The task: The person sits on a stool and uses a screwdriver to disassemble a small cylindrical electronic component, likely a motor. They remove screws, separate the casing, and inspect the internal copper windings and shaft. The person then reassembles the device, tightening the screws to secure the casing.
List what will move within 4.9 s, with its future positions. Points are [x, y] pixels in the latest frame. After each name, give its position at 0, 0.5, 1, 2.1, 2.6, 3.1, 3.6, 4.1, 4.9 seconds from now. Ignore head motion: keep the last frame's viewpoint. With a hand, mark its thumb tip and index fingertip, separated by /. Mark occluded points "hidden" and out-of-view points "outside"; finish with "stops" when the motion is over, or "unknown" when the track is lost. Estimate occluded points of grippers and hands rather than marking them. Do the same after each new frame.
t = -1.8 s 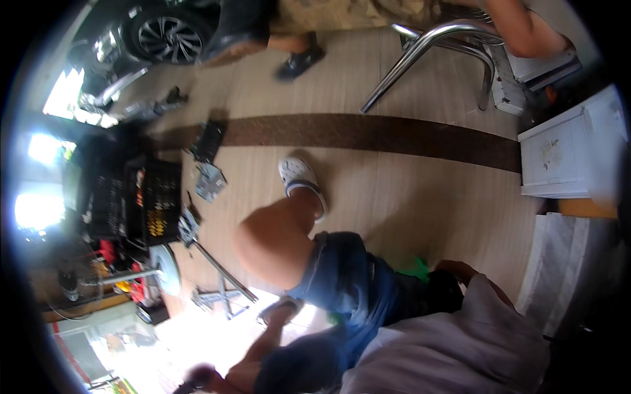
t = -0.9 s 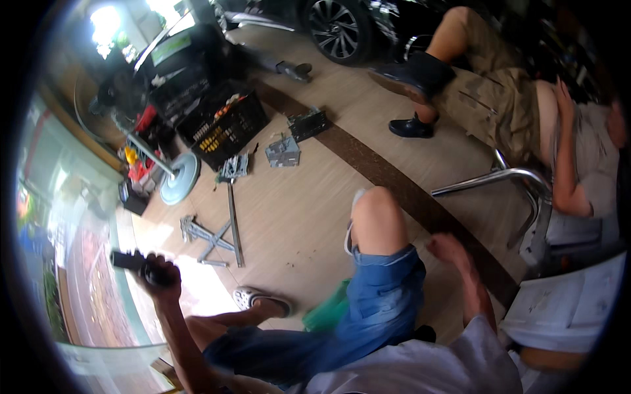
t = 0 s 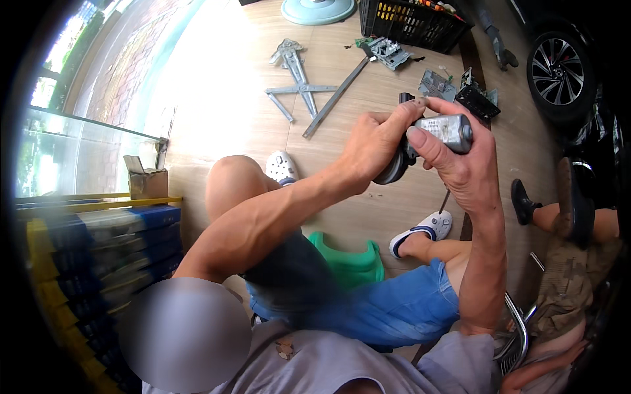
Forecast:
black motor gearbox with copper-wound rotor: [398, 158] [398, 156] [404, 168] [465, 145] [463, 135] [462, 145] [449, 149] [441, 148] [443, 149]
silver metal motor casing: [444, 132] [446, 131] [447, 135] [503, 114] [490, 106] [489, 118] [490, 124] stops
red-handled screwdriver: [445, 201] [436, 192] [435, 182] [470, 157] hidden hidden hidden hidden hidden
left hand: [415, 99]/[421, 129] [416, 94]/[422, 130] [423, 111]/[432, 151] [467, 102]/[467, 128] [463, 97]/[458, 121] [463, 104]/[469, 115] [464, 99]/[473, 107] [460, 93]/[464, 116] [459, 100]/[464, 103]
right hand: [416, 132]/[426, 109] [423, 115]/[428, 118] [432, 110]/[439, 121] [517, 88]/[511, 81] unknown

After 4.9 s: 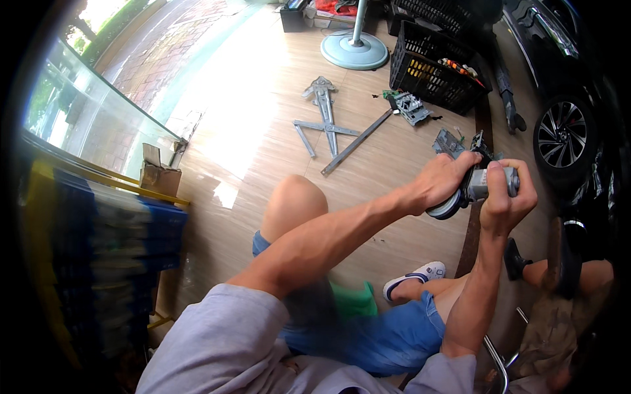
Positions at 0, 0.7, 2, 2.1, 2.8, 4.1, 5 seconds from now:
black motor gearbox with copper-wound rotor: [452, 200] [456, 199] [461, 197] [461, 197] [446, 194] [401, 179] [390, 171]
silver metal motor casing: [493, 183] [499, 185] [503, 193] [503, 193] [527, 215] [555, 228] [553, 223]
red-handled screwdriver: hidden hidden hidden hidden [490, 231] [520, 241] [518, 240]
left hand: [470, 160]/[473, 163] [473, 168]/[482, 156] [480, 169]/[488, 161] [481, 170]/[489, 161] [461, 157]/[461, 188] [402, 125]/[425, 172] [385, 125]/[406, 163]
right hand: [497, 161]/[499, 166] [505, 163]/[506, 166] [510, 172]/[513, 176] [511, 173]/[514, 176] [542, 197]/[533, 198] [569, 220]/[562, 226] [567, 213]/[560, 215]

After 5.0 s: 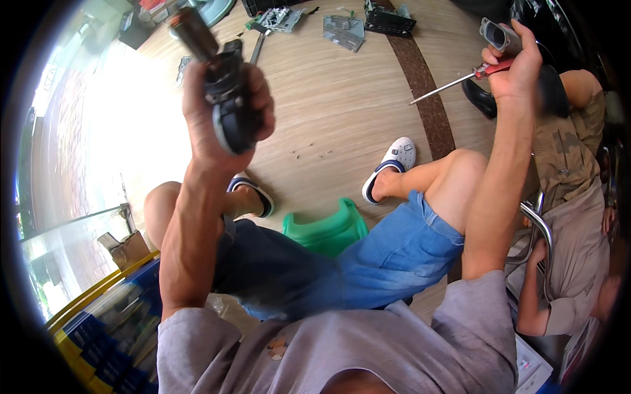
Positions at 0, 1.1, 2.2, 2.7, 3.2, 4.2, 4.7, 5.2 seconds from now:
black motor gearbox with copper-wound rotor: [231, 98] [243, 84] [252, 87] [252, 94] [249, 119] [253, 119] [293, 102] [328, 92]
silver metal motor casing: [501, 36] [400, 114] [400, 114] [400, 114] [400, 114] [483, 14] [434, 58] [343, 97]
red-handled screwdriver: [469, 76] hidden hidden hidden [428, 130] [474, 51] [426, 100] hidden
left hand: [190, 63]/[241, 76] [224, 65]/[250, 68] [232, 67]/[261, 73] [232, 74]/[257, 82] [229, 87]/[251, 127] [223, 70]/[258, 105] [246, 34]/[304, 71] [301, 37]/[343, 77]
right hand: [514, 22]/[505, 27] [403, 111]/[405, 110] [357, 141]/[353, 139] [363, 115]/[363, 115] [439, 91]/[439, 99] outside/[479, 5] [445, 7]/outside [339, 45]/[332, 19]

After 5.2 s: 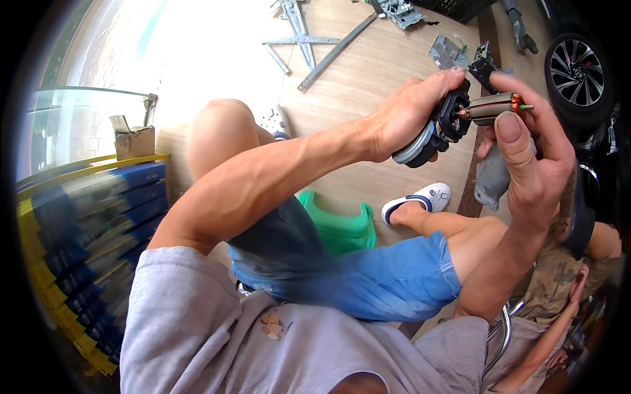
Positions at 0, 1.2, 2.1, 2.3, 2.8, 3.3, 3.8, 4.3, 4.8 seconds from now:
black motor gearbox with copper-wound rotor: [442, 126] [454, 123] [446, 112] [444, 110] [448, 99] [448, 110] [445, 91] [401, 56] [412, 77]
silver metal motor casing: [495, 175] [484, 188] [468, 180] [465, 182] [468, 155] [504, 174] [536, 165] [501, 106] [471, 149]
red-handled screwdriver: hidden hidden hidden hidden hidden hidden hidden [448, 143] [457, 179]
left hand: [455, 64]/[459, 121] [466, 69]/[455, 116] [461, 61]/[446, 98] [450, 57]/[439, 99] [457, 43]/[435, 90] [468, 58]/[467, 108] [456, 36]/[460, 76] [399, 10]/[396, 52] [420, 34]/[421, 67]
right hand: [502, 113]/[497, 76] [495, 112]/[491, 118] [499, 97]/[474, 118] [497, 98]/[473, 123] [490, 78]/[476, 105] [513, 76]/[488, 115] [563, 87]/[515, 108] [512, 72]/[492, 80] [455, 91]/[449, 68]

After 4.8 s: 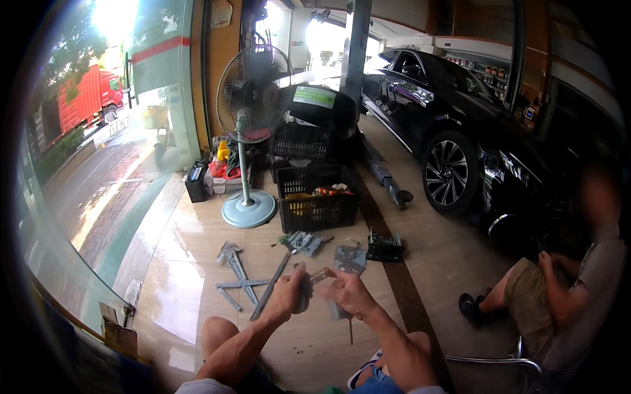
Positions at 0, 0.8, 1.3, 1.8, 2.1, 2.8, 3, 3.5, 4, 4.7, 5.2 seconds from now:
black motor gearbox with copper-wound rotor: [305, 290] [321, 292] [316, 289] [310, 294] [309, 288] [314, 289] [321, 289] [325, 295] [322, 298] [329, 304] [332, 305]
silver metal motor casing: [339, 307] [353, 318] [340, 324] [318, 329] [313, 325] [313, 319] [324, 319] [339, 313] [340, 307] [342, 312] [353, 314]
red-handled screwdriver: [350, 326] hidden hidden hidden [330, 293] hidden hidden hidden hidden hidden hidden
left hand: [299, 266]/[309, 282] [306, 262]/[319, 291] [296, 261]/[312, 288] [293, 264]/[317, 289] [291, 258]/[316, 285] [309, 261]/[331, 287] [312, 264]/[336, 285] [312, 266]/[335, 290] [314, 266]/[335, 295] [329, 275]/[343, 305] [331, 278]/[343, 306]
right hand: [319, 287]/[318, 276] [338, 297]/[335, 279] [335, 299]/[332, 280] [322, 320]/[317, 297] [321, 323]/[314, 304] [321, 310]/[319, 291] [326, 302]/[334, 280] [334, 280]/[344, 266] [331, 273]/[337, 265] [331, 280]/[332, 269] [339, 282]/[343, 284]

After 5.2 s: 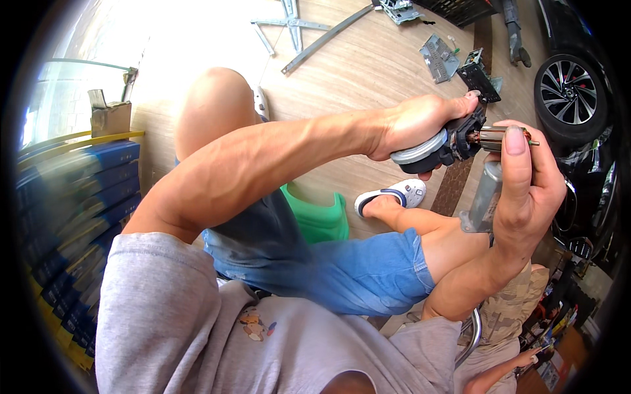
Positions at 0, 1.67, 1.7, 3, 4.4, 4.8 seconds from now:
black motor gearbox with copper-wound rotor: [454, 141] [461, 105] [461, 104] [449, 99] [401, 101] [413, 97]
silver metal motor casing: [484, 197] [469, 178] [469, 178] [453, 178] [415, 173] [431, 174]
left hand: [477, 95]/[459, 149] [483, 70]/[439, 85] [479, 72]/[442, 82] [475, 60]/[427, 76] [441, 66]/[395, 82] [450, 64]/[399, 83]
right hand: [511, 131]/[499, 129] [498, 118]/[490, 116] [499, 117]/[490, 115] [496, 110]/[465, 120] [423, 111]/[420, 124] [434, 101]/[419, 123]

